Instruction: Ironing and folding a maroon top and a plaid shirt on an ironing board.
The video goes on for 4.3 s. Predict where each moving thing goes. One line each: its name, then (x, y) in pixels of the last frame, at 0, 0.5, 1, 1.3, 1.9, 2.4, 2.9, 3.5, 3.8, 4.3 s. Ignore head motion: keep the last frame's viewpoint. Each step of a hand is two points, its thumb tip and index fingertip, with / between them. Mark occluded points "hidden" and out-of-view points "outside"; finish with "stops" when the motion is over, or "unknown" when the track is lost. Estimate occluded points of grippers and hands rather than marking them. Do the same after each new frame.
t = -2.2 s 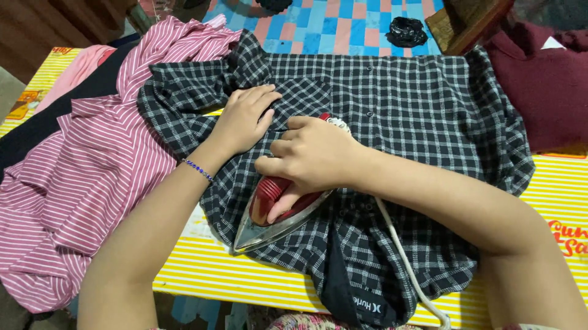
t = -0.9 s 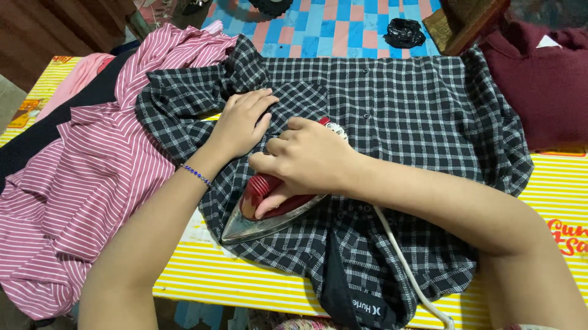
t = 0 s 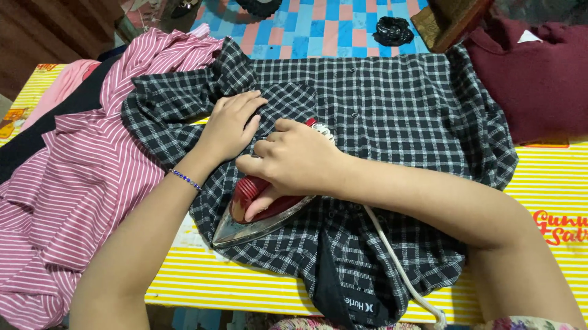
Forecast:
red and silver clothes iron: (268, 195) (269, 194) (269, 194) (268, 194) (272, 191) (277, 192) (273, 189) (274, 186) (268, 182) (269, 181)
right hand: (252, 220)/(262, 167) (251, 220)/(262, 165) (255, 224)/(260, 168) (253, 223)/(260, 168) (254, 217)/(263, 161) (264, 224)/(262, 167) (258, 220)/(261, 163) (259, 216)/(259, 160) (252, 210)/(262, 157) (249, 205)/(261, 153)

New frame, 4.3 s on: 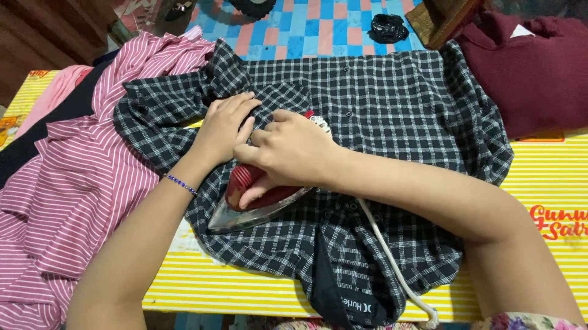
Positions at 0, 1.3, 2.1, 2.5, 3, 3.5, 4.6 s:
red and silver clothes iron: (266, 183) (274, 193) (273, 195) (271, 196) (266, 193) (269, 198) (285, 195)
right hand: (247, 208)/(258, 155) (264, 225)/(264, 167) (260, 228)/(258, 168) (260, 228)/(263, 172) (247, 219)/(260, 166) (257, 231)/(258, 174) (279, 235)/(257, 178)

